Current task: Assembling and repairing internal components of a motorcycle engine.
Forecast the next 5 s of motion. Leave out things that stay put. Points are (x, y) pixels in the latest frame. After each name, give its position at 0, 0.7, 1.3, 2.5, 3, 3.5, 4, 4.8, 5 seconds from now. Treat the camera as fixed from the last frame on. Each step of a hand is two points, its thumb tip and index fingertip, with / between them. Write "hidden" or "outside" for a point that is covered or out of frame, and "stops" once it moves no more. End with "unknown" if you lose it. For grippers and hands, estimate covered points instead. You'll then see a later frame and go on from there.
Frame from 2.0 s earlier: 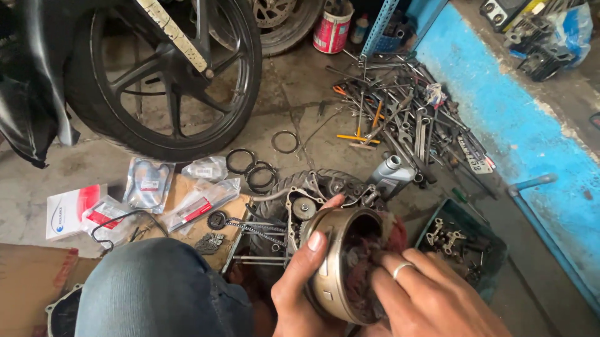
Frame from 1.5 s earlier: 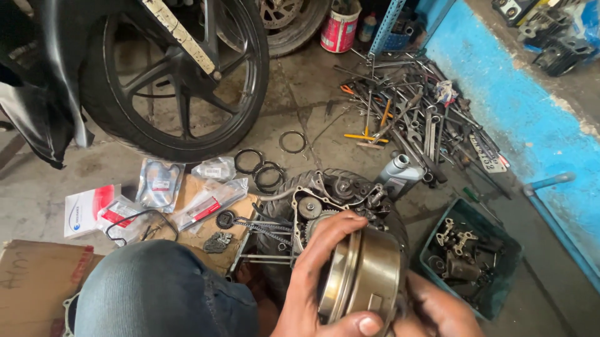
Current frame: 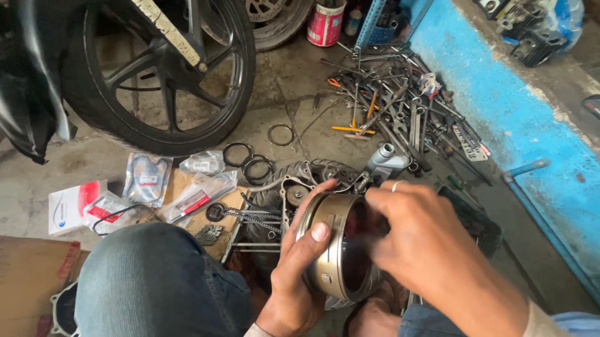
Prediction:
round metal flywheel rotor: (341, 247) (342, 255) (344, 267) (313, 254) (282, 241) (338, 247) (342, 187) (332, 226) (327, 225)
red and grey cleaning rag: (358, 239) (518, 260) (357, 262) (414, 280) hidden hidden hidden hidden hidden
left hand: (320, 230)/(333, 184) (278, 215)/(340, 189) (302, 236)/(344, 202) (273, 242)/(298, 184) (225, 216)/(271, 186) (277, 214)/(326, 192) (326, 161)/(327, 156) (314, 216)/(298, 209) (308, 217)/(297, 198)
right hand: (371, 237)/(377, 218) (571, 302)/(556, 248) (376, 282)/(367, 247) (404, 282)/(397, 262) (367, 307)/(361, 247) (346, 286)/(337, 199) (357, 187)/(344, 163) (344, 216)/(336, 204) (341, 219)/(335, 207)

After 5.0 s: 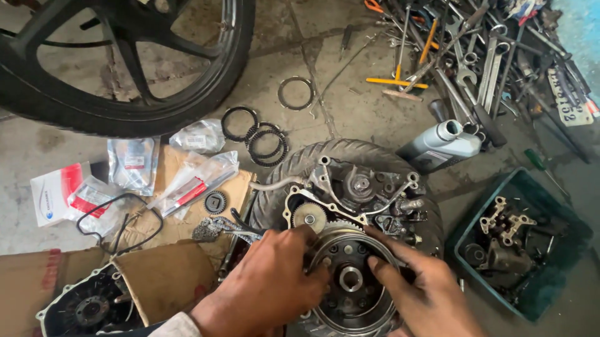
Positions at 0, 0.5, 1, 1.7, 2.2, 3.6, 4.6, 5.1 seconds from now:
round metal flywheel rotor: (352, 281) (346, 275) (344, 272) (342, 267) (341, 268) (341, 272) (320, 277) (345, 268)
left hand: (323, 278)/(308, 238) (320, 263)/(309, 235) (320, 254)/(307, 233) (320, 249)/(308, 232) (320, 250)/(311, 229) (318, 258)/(300, 241) (274, 249)/(252, 175) (206, 149)/(183, 93)
right hand: (374, 266)/(366, 238) (372, 262)/(365, 230) (370, 260)/(365, 231) (369, 259)/(364, 233) (365, 258)/(363, 235) (365, 262)/(373, 236) (343, 322)/(294, 235) (343, 284)/(313, 220)

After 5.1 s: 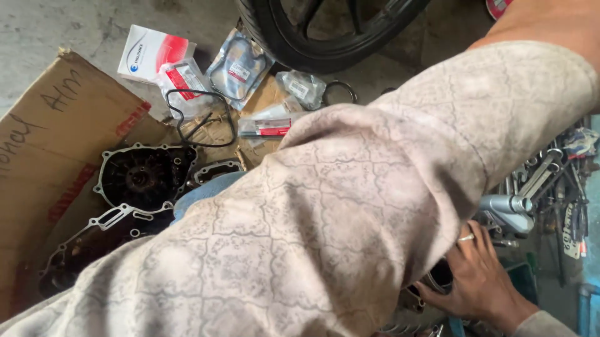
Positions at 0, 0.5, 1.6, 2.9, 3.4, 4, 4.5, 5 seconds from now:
round metal flywheel rotor: (439, 279) (423, 248) (431, 259) (548, 326) outside outside outside (424, 333)
left hand: (496, 139)/(497, 86) (537, 97)/(551, 39) (502, 126)/(512, 81) (502, 123)/(519, 93) (498, 161)/(498, 132) (430, 284)/(409, 269) (507, 276)/(474, 243) (441, 270)/(421, 257)
right hand: (419, 290)/(433, 229) (397, 270)/(433, 211) (439, 310)/(446, 218) outside unknown

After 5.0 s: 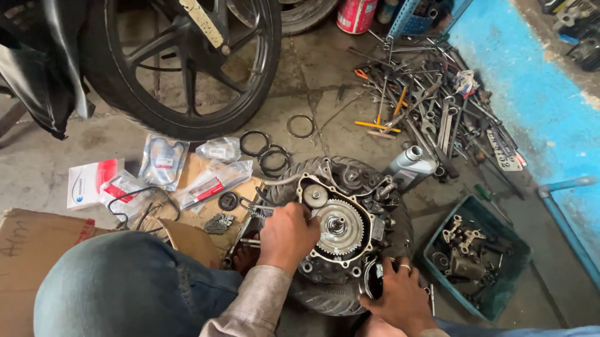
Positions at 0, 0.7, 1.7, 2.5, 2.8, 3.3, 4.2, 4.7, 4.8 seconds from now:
large toothed starter gear: (337, 227) (337, 227) (340, 229) (334, 229) (334, 228) (335, 227) (354, 205) (353, 200) (351, 201)
left hand: (318, 219)/(306, 219) (323, 207)/(315, 178) (325, 206)/(322, 208) (336, 215)/(312, 200) (329, 205)/(317, 203) (329, 198)/(322, 204) (324, 171)/(325, 185) (327, 193)/(329, 201) (326, 195)/(328, 201)
right hand: (361, 301)/(388, 256) (359, 258)/(378, 226) (365, 227)/(358, 210) (356, 216)/(354, 211) (355, 217)/(353, 210) (357, 220)/(359, 212) (382, 200)/(377, 195) (377, 228)/(378, 221) (377, 230)/(376, 213)

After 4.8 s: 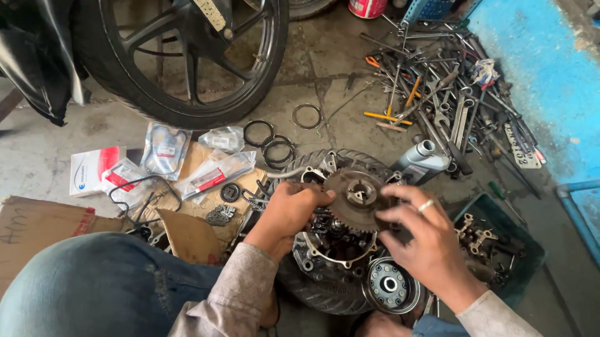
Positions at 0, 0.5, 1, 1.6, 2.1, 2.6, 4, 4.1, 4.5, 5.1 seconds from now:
large toothed starter gear: (358, 198) (346, 217) (340, 218) (339, 218) (336, 218) (332, 229) (344, 229) stops
small idler gear: hidden hidden hidden hidden hidden hidden (348, 212) (354, 210) (353, 202) (324, 181)
left hand: (331, 194)/(333, 200) (326, 213)/(316, 201) (321, 221)/(310, 213) (321, 220)/(310, 213) (321, 219)/(309, 212) (320, 190)/(316, 180) (344, 195)/(341, 178) (333, 191)/(340, 179) (341, 191)/(348, 183) (320, 176)/(316, 163)
right hand: (383, 232)/(383, 215) (366, 224)/(365, 193) (350, 235)/(353, 204) (343, 234)/(354, 203) (336, 232)/(338, 202) (331, 233)/(337, 206) (360, 218)/(348, 202) (365, 215)/(353, 197) (365, 210)/(357, 179) (335, 182)/(335, 173)

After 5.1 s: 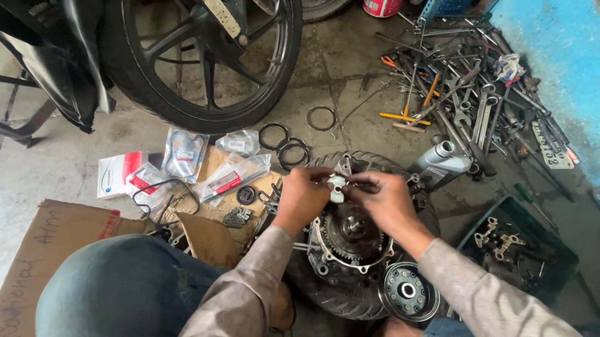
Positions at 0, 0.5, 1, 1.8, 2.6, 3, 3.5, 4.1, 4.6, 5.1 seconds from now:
small idler gear: (337, 188) (334, 191) (334, 193) (333, 193) (336, 198) (334, 198) (333, 200) (344, 197) (333, 200) hidden
small metal pin: hidden hidden hidden hidden (447, 158) (513, 187) (532, 199) hidden hidden hidden
left hand: (332, 183)/(329, 170) (330, 204)/(330, 177) (332, 209)/(333, 180) (335, 211)/(334, 185) (333, 200)/(334, 193) (337, 215)/(335, 193) (337, 216)/(334, 184) (343, 188)/(353, 154) (352, 106)/(347, 68) (332, 120)/(328, 88)
right hand: (348, 189)/(347, 180) (345, 191)/(347, 182) (344, 194)/(347, 186) (343, 195)/(346, 185) (433, 170)/(428, 156) (503, 192)/(494, 181) (501, 203)/(496, 190) (409, 212)/(400, 202) (337, 202)/(335, 195) (325, 201)/(335, 195)

